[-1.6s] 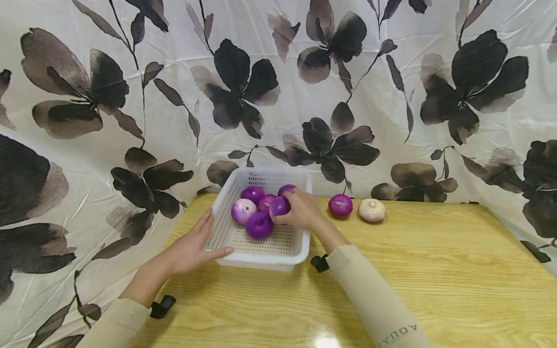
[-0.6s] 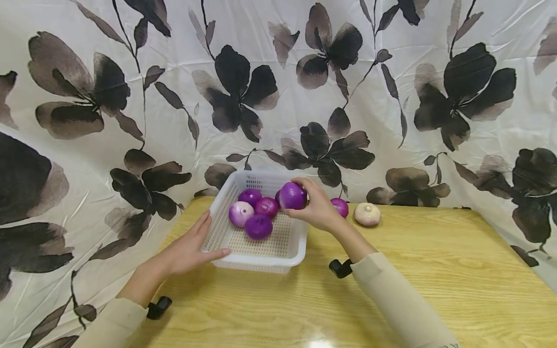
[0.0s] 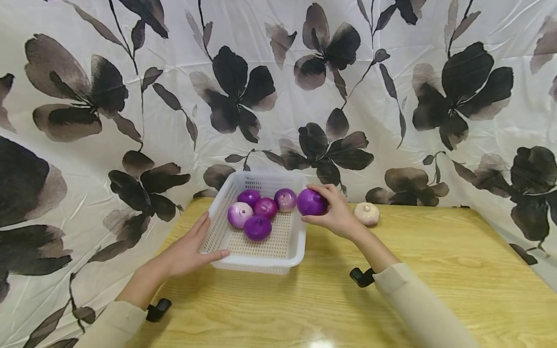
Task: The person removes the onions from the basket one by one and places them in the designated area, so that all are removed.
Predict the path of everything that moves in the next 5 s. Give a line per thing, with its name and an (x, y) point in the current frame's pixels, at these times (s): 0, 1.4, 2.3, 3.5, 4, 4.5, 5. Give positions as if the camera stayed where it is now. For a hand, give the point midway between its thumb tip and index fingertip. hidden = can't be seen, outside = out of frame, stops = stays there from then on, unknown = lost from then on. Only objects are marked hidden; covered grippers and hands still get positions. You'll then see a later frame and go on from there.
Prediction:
dark purple onion: (312, 202) (372, 209) (396, 206) (393, 213) stops
right hand: (297, 202) (359, 208) (384, 206) (386, 212) (387, 212) (387, 211) (396, 213)

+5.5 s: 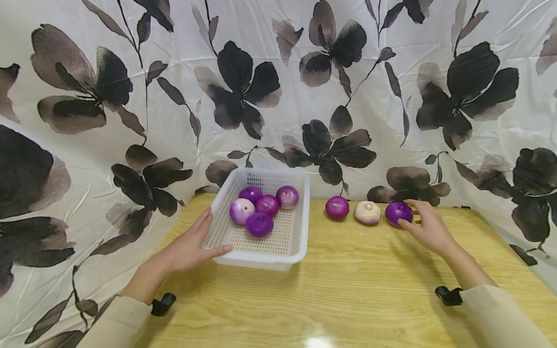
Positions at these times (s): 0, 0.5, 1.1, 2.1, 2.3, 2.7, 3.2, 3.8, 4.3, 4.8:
right hand: (391, 210) (362, 213) (332, 219) (290, 216) (284, 215) (271, 218) (258, 220) (251, 219) (250, 223) (249, 224)

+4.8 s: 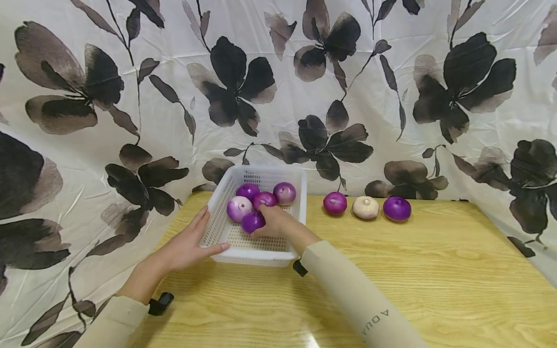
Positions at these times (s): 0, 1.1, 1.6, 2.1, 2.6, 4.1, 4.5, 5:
dark purple onion: (253, 222) (258, 213) (265, 210) (281, 207) (293, 207) (338, 219) (339, 222) (337, 225)
right hand: (247, 222) (249, 214) (258, 210) (274, 206) (285, 208) (331, 218) (331, 221) (330, 224)

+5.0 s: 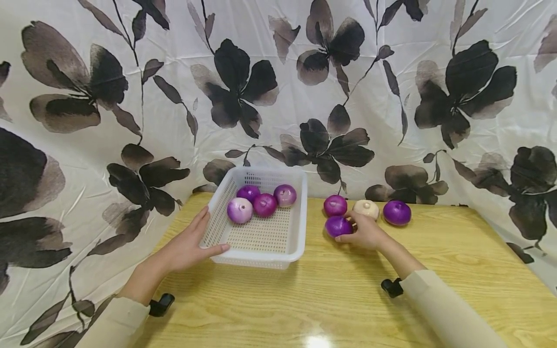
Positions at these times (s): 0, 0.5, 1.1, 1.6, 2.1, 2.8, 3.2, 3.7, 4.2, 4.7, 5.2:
right hand: (330, 226) (330, 227) (333, 224) (337, 222) (332, 221) (298, 211) (285, 208) (278, 197) (268, 185) (260, 176) (252, 187)

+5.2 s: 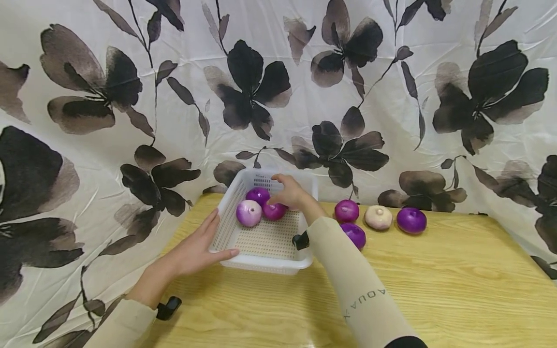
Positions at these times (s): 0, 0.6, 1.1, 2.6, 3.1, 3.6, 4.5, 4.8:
magenta onion: (274, 208) (273, 208) (273, 210) (278, 214) (295, 218) (310, 222) (365, 228) (382, 230)
right hand: (263, 189) (262, 202) (263, 209) (266, 212) (281, 216) (296, 220) (350, 225) (365, 228)

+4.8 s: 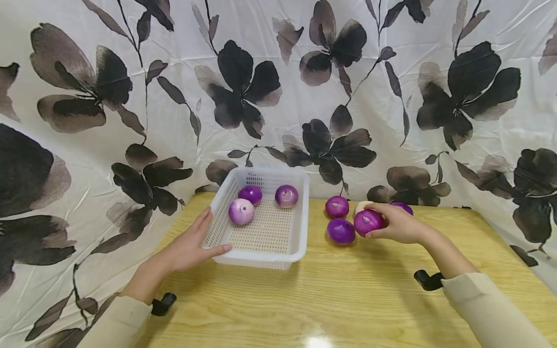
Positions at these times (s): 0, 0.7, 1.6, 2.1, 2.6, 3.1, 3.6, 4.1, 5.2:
magenta onion: (369, 223) (376, 231) stops
right hand: (354, 222) (362, 229) (363, 229) (370, 228) (376, 226) (364, 228) (336, 226) (312, 221) (254, 181)

